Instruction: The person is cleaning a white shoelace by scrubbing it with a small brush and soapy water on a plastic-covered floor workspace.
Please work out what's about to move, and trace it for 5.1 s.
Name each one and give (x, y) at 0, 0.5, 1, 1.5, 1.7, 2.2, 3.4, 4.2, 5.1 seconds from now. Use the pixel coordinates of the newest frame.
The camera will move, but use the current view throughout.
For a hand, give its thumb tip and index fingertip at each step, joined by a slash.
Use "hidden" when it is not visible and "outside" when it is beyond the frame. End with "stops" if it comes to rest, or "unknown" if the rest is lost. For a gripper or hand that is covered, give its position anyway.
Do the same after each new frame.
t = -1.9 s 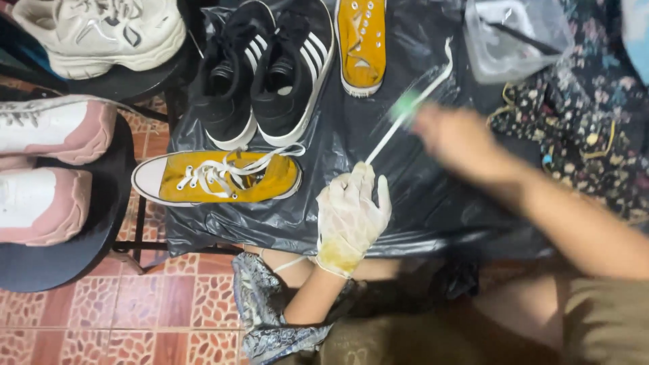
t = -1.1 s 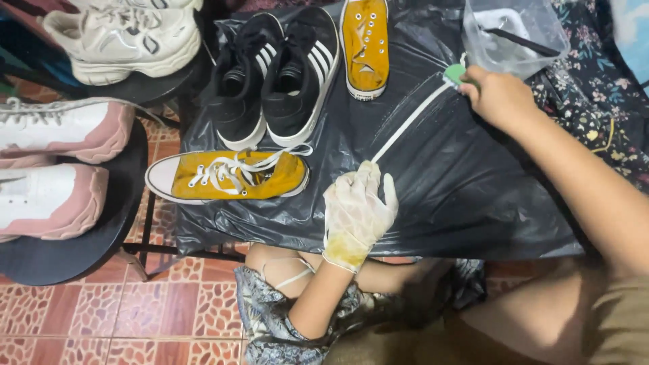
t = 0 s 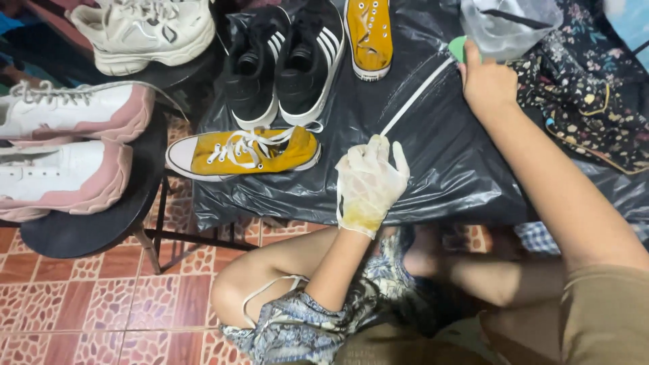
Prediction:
small green scrub brush: (459, 49) (458, 49) (455, 49) (424, 77) (412, 101) (431, 74) (442, 63) (443, 58) (441, 54)
loose white shoelace: (398, 118) (399, 124) (410, 106) (407, 103) (428, 72) (414, 88) (407, 120) (406, 100) (405, 103)
left hand: (395, 144)/(383, 147) (403, 143)/(387, 145) (401, 123)/(389, 128) (398, 117)/(387, 126) (399, 109)/(391, 119) (397, 114)/(390, 116) (420, 109)/(403, 117) (403, 147)/(392, 136) (407, 149)/(392, 133)
right hand: (460, 67)/(469, 41) (456, 65)/(468, 39) (459, 63)/(470, 44) (431, 94)/(421, 64) (424, 111)/(407, 97) (441, 85)/(444, 88) (450, 76)/(446, 66) (450, 73)/(455, 71) (455, 66)/(446, 55)

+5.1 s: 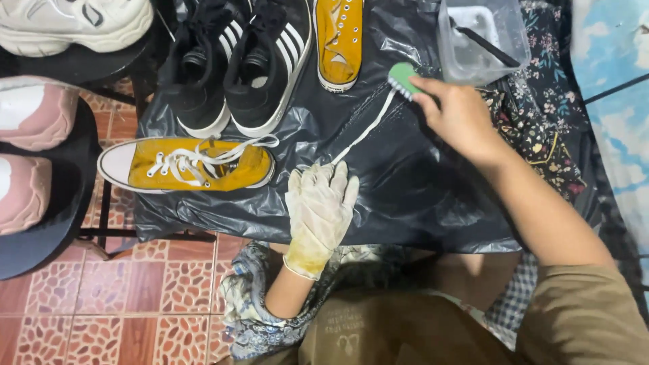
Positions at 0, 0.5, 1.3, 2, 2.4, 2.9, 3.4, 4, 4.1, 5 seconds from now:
small green scrub brush: (406, 80) (434, 67) (480, 28) (364, 142) (401, 104) (362, 141) (372, 118) (382, 108) (357, 142) (376, 114)
loose white shoelace: (360, 138) (380, 120) (378, 122) (384, 114) (369, 125) (384, 111) (358, 137) (360, 132) (381, 111) (393, 104)
left hand: (358, 186)/(345, 166) (366, 154)/(352, 154) (358, 161)/(342, 150) (357, 166)/(346, 149) (354, 164)/(346, 151) (356, 168)/(347, 155) (354, 167)/(349, 154) (349, 163)/(343, 153) stops
right hand: (417, 96)/(410, 81) (442, 80)/(438, 70) (494, 33)/(495, 32) (373, 157)/(381, 155) (403, 117)/(421, 124) (375, 160)/(378, 163) (381, 141)/(400, 142) (391, 122)/(412, 133) (370, 159)/(375, 162) (386, 137)/(404, 137)

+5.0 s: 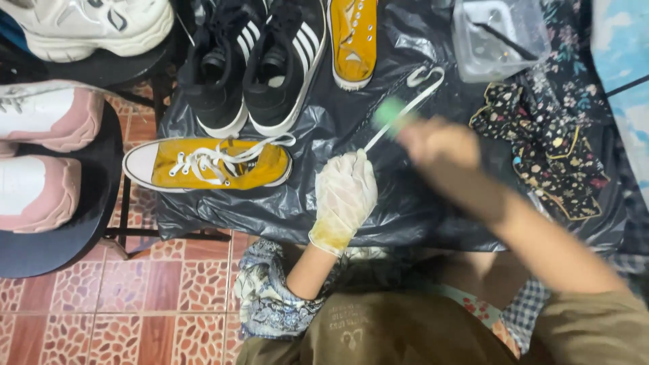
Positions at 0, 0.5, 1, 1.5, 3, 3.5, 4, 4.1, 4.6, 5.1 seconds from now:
small green scrub brush: (391, 116) (421, 97) (415, 97) (402, 116) (425, 92) (444, 70) (402, 103) (376, 147) (416, 98) (383, 131)
loose white shoelace: (411, 105) (389, 126) (390, 130) (382, 136) (391, 121) (398, 116) (383, 131) (391, 121) (385, 127) (397, 110)
right hand: (402, 138)/(420, 138) (433, 113)/(448, 124) (426, 115)/(437, 124) (412, 129)/(429, 132) (430, 108)/(439, 107) (447, 92)/(453, 76) (412, 123)/(432, 129) (387, 161)/(387, 154) (424, 113)/(436, 117) (399, 145)/(421, 151)

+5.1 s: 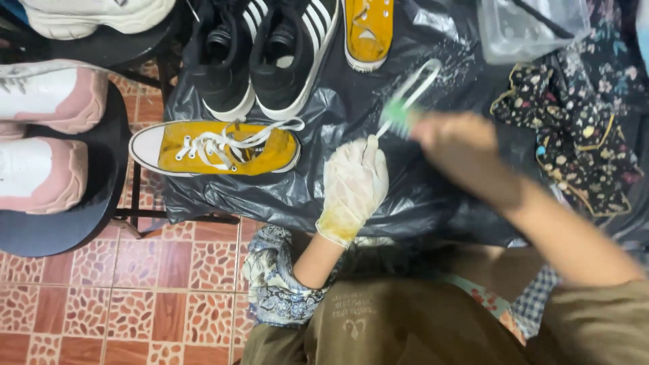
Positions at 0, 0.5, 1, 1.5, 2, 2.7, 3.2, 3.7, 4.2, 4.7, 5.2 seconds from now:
small green scrub brush: (399, 117) (438, 79) (392, 130) (424, 86) (407, 113) (450, 69) (456, 85) (481, 59) (414, 55) (435, 44) (429, 57)
loose white shoelace: (415, 94) (404, 109) (399, 107) (400, 109) (387, 113) (409, 106) (418, 103) (421, 109) (404, 107) (410, 117) (416, 117)
left hand: (379, 154)/(375, 136) (380, 155)/(377, 137) (380, 155)/(375, 135) (382, 158)/(376, 138) (382, 155)/(378, 134) (380, 154)/(375, 138) (413, 115)/(401, 78) (396, 89)/(410, 93) (372, 125)/(377, 132) (379, 129)/(375, 143) (394, 145)/(384, 141)
right hand: (414, 132)/(437, 139) (446, 94)/(450, 89) (404, 143)/(407, 142) (435, 99)/(440, 96) (422, 128)/(433, 136) (459, 84)/(464, 78) (479, 100)/(469, 86) (493, 76)/(491, 59) (429, 78)/(434, 76) (441, 67)/(455, 65) (445, 79)/(439, 51)

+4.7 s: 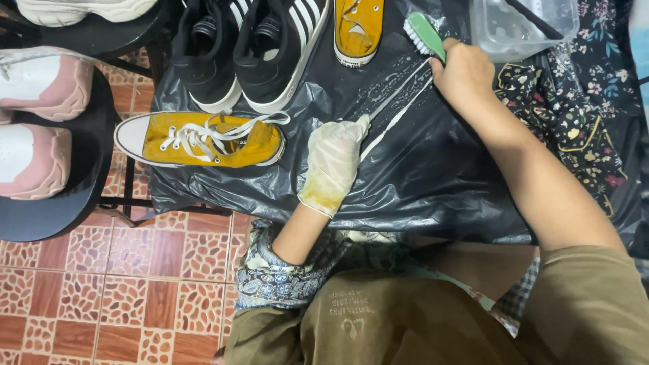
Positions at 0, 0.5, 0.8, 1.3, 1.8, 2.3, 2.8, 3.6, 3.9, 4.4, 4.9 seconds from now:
small green scrub brush: (426, 36) (415, 50) (423, 91) (402, 125) (406, 115) (434, 62) (439, 70) (397, 125) (402, 102) (426, 92) (441, 74)
loose white shoelace: (398, 112) (400, 112) (397, 120) (407, 99) (411, 93) (407, 107) (407, 107) (413, 96) (414, 93) (399, 116) (409, 111)
left hand: (364, 123)/(360, 137) (377, 139)/(368, 135) (382, 155)/(376, 146) (361, 146)/(353, 136) (407, 157)/(388, 152) (399, 153)/(383, 146) (397, 154)/(383, 145) (395, 171)/(384, 153) (394, 170)/(384, 152) (397, 166)/(383, 150) (400, 163)/(385, 148)
right hand: (432, 60)/(446, 59) (431, 73)/(425, 44) (429, 108)/(425, 92) (409, 138)/(407, 131) (425, 130)/(428, 126) (442, 76)/(441, 72) (448, 86)/(451, 83) (422, 144)/(408, 137) (424, 128)/(409, 130) (431, 113)/(454, 123) (450, 90)/(447, 86)

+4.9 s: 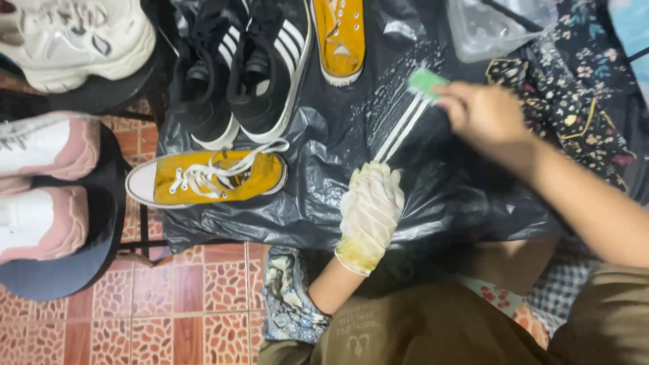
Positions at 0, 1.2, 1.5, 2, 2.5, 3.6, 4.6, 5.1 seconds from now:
small green scrub brush: (429, 85) (457, 51) (384, 144) (409, 113) (447, 70) (453, 62) (397, 116) (447, 84)
loose white shoelace: (403, 128) (401, 129) (408, 119) (394, 140) (405, 124) (409, 120) (401, 131) (404, 134)
right hand: (440, 100)/(437, 95) (472, 67)/(469, 46) (406, 156)/(401, 153) (427, 133)/(440, 135) (458, 91)/(454, 83) (468, 80)/(464, 65) (428, 132)/(431, 130) (458, 100)/(460, 94)

